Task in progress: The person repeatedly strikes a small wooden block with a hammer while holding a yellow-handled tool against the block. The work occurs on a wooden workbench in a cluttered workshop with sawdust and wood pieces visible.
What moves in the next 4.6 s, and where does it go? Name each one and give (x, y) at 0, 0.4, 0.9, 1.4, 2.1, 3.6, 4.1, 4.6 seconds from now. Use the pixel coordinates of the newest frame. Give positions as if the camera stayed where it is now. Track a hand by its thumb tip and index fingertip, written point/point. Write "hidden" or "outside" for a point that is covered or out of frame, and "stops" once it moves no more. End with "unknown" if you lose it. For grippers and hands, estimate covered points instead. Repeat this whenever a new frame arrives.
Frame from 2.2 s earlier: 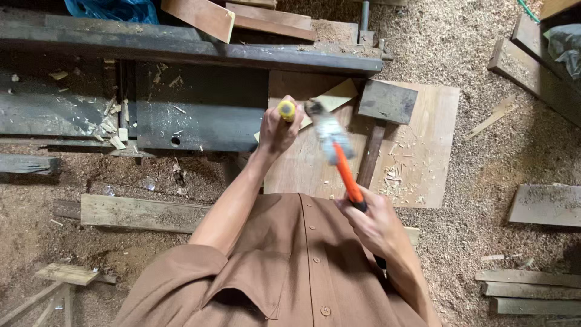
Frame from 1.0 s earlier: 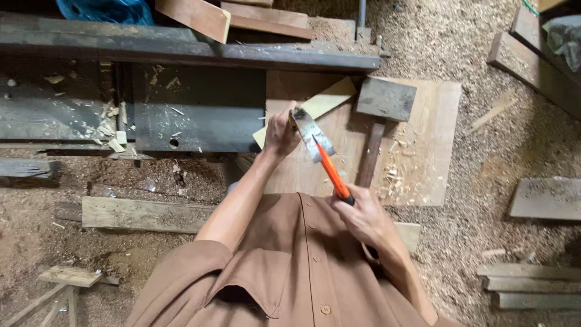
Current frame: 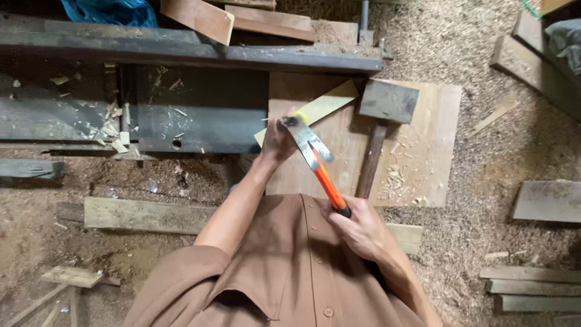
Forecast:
claw hammer with orange and black handle: (324, 177) (323, 179) (333, 168) (330, 158) (355, 161) (322, 161) (438, 144) (434, 159)
yellow-handled chisel: (295, 121) (295, 125) (295, 124) (297, 120) (309, 132) (287, 117) (289, 120) (284, 121)
left hand: (301, 121)/(297, 116) (305, 126)/(300, 120) (300, 126)/(298, 118) (304, 125)/(300, 121) (309, 131)/(300, 127) (293, 122)/(289, 121) (293, 119)/(288, 116) (288, 121)/(283, 122)
right hand: (327, 211)/(328, 214) (326, 212)/(328, 213) (342, 194)/(337, 214) (342, 188)/(338, 210) (360, 180)/(348, 200) (332, 183)/(332, 203) (419, 159)/(416, 153) (420, 165)/(422, 170)

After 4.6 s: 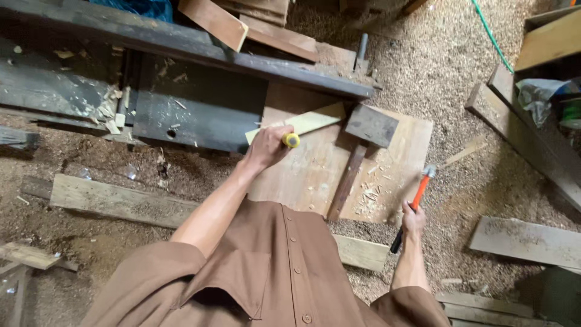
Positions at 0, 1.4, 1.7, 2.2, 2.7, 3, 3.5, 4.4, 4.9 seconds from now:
claw hammer with orange and black handle: (418, 195) (327, 208) (333, 213) (341, 198) (321, 181) (321, 180) (325, 184) (316, 178) (324, 173)
yellow-handled chisel: (290, 140) (295, 147) (294, 146) (290, 134) (296, 126) (300, 122) hidden hidden (293, 124)
left hand: (293, 140)/(289, 140) (304, 143)/(295, 150) (299, 143)/(296, 147) (297, 132)/(293, 139) (297, 131)/(298, 128) (298, 131)/(298, 131) (297, 131)/(305, 124) (287, 127)/(292, 122) (299, 132)/(301, 123)
right hand: (405, 199)/(406, 203) (319, 234)/(325, 243) (319, 230)/(329, 244) (333, 232)/(330, 233) (314, 212)/(316, 218) (315, 211)/(317, 219) (316, 211)/(319, 216) (306, 202)/(310, 208) (315, 204)/(320, 213)

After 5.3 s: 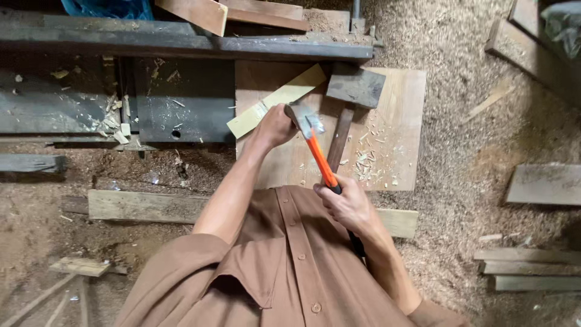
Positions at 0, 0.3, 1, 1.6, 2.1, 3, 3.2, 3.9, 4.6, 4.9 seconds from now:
claw hammer with orange and black handle: (320, 158) (324, 156) (339, 169) (317, 157) (328, 159) (332, 160) (326, 165) (335, 175) (312, 177) (316, 170)
yellow-handled chisel: (288, 107) (288, 109) (289, 113) (292, 104) (283, 111) (300, 117) (299, 119) (297, 127) (277, 123) (290, 129)
small pale notched wooden block: (277, 101) (277, 101) (277, 101) (277, 101) (286, 125) (290, 109) stops
left hand: (301, 124)/(306, 119) (297, 118)/(302, 113) (298, 114)/(296, 108) (294, 111)/(297, 105) (291, 110)/(291, 111) (307, 117)/(311, 108) (301, 118)/(308, 112) (304, 122)/(307, 123) (283, 117)/(282, 122) (282, 120)/(286, 118)
right hand: (320, 191)/(323, 198) (323, 191)/(326, 199) (332, 197)/(332, 202) (318, 190)/(320, 195) (323, 189)/(327, 196) (329, 191)/(328, 195) (322, 193)/(325, 199) (329, 206)/(329, 208) (314, 204)/(317, 209) (315, 201)/(317, 204)

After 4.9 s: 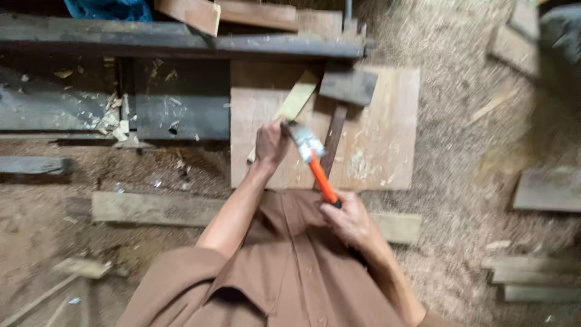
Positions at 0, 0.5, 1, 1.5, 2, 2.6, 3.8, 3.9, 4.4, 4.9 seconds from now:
claw hammer with orange and black handle: (320, 174) (349, 188) (398, 157) (392, 163) (377, 156) (409, 160) (316, 148) (321, 153) (329, 165) (332, 162)
yellow-handled chisel: (292, 132) (310, 140) (363, 155) (366, 159) (357, 145) (302, 150) (289, 115) (289, 122) (273, 122) (291, 112)
left hand: (285, 123)/(288, 122) (316, 135)/(317, 134) (363, 160)/(357, 155) (381, 157)/(370, 156) (360, 146)/(360, 141) (319, 139)/(316, 141) (296, 107)/(294, 109) (294, 114)/(291, 114) (290, 118)/(285, 119) (300, 118)/(295, 109)
right hand: (319, 205)/(321, 208) (340, 219)/(339, 216) (385, 166)/(397, 161) (383, 166)/(381, 170) (368, 168)/(370, 166) (392, 167)/(403, 164) (330, 173)/(321, 188) (332, 176)/(320, 192) (338, 187)/(327, 202) (344, 187)/(330, 202)

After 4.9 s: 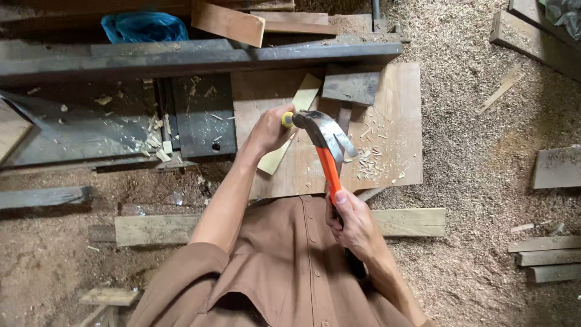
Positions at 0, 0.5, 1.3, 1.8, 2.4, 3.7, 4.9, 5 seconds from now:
claw hammer with orange and black handle: (329, 168) (353, 174) (322, 161) (342, 161) (330, 164) (332, 163) (351, 169) (348, 168)
yellow-handled chisel: (287, 120) (303, 152) (261, 120) (284, 134) hidden (306, 121) (315, 115) (313, 113)
small pale notched wooden block: (289, 124) (289, 124) (289, 124) (299, 136) (302, 133) stops
left hand: (296, 125)/(290, 116) (313, 149)/(310, 150) (275, 111)/(270, 114) (298, 126)/(293, 128) (318, 122)/(316, 113) (319, 127)/(320, 112) (320, 116)/(316, 104) (320, 116)/(316, 105)
right hand: (342, 192)/(330, 209) (359, 196)/(344, 213) (336, 181)/(332, 207) (350, 186)/(338, 206) (342, 197)/(335, 219) (345, 191)/(338, 212) (350, 187)/(340, 205) (351, 191)/(341, 212)

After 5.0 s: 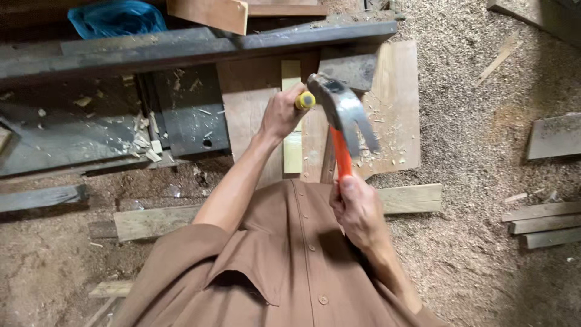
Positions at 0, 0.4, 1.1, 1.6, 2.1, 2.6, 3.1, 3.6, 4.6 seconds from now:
claw hammer with orange and black handle: (341, 152) (335, 143) (336, 152) (330, 148) (347, 162) (328, 147) (346, 146) (362, 168) (323, 148)
yellow-handled chisel: (305, 101) (306, 104) (305, 107) (300, 106) (303, 104) (300, 105) (280, 86) (281, 104) hidden
left hand: (313, 104)/(308, 93) (315, 105)/(312, 89) (314, 107)/(313, 91) (311, 107)/(310, 99) (311, 107)/(310, 92) (312, 107)/(313, 92) (292, 88)/(287, 90) (291, 101)/(285, 100) (300, 104)/(300, 105)
right hand: (344, 175)/(336, 196) (341, 168)/(333, 192) (340, 172)/(333, 192) (340, 171)/(334, 193) (350, 179)/(335, 198) (340, 169)/(335, 195) (352, 167)/(340, 191) (369, 191)/(347, 202) (333, 172)/(329, 194)

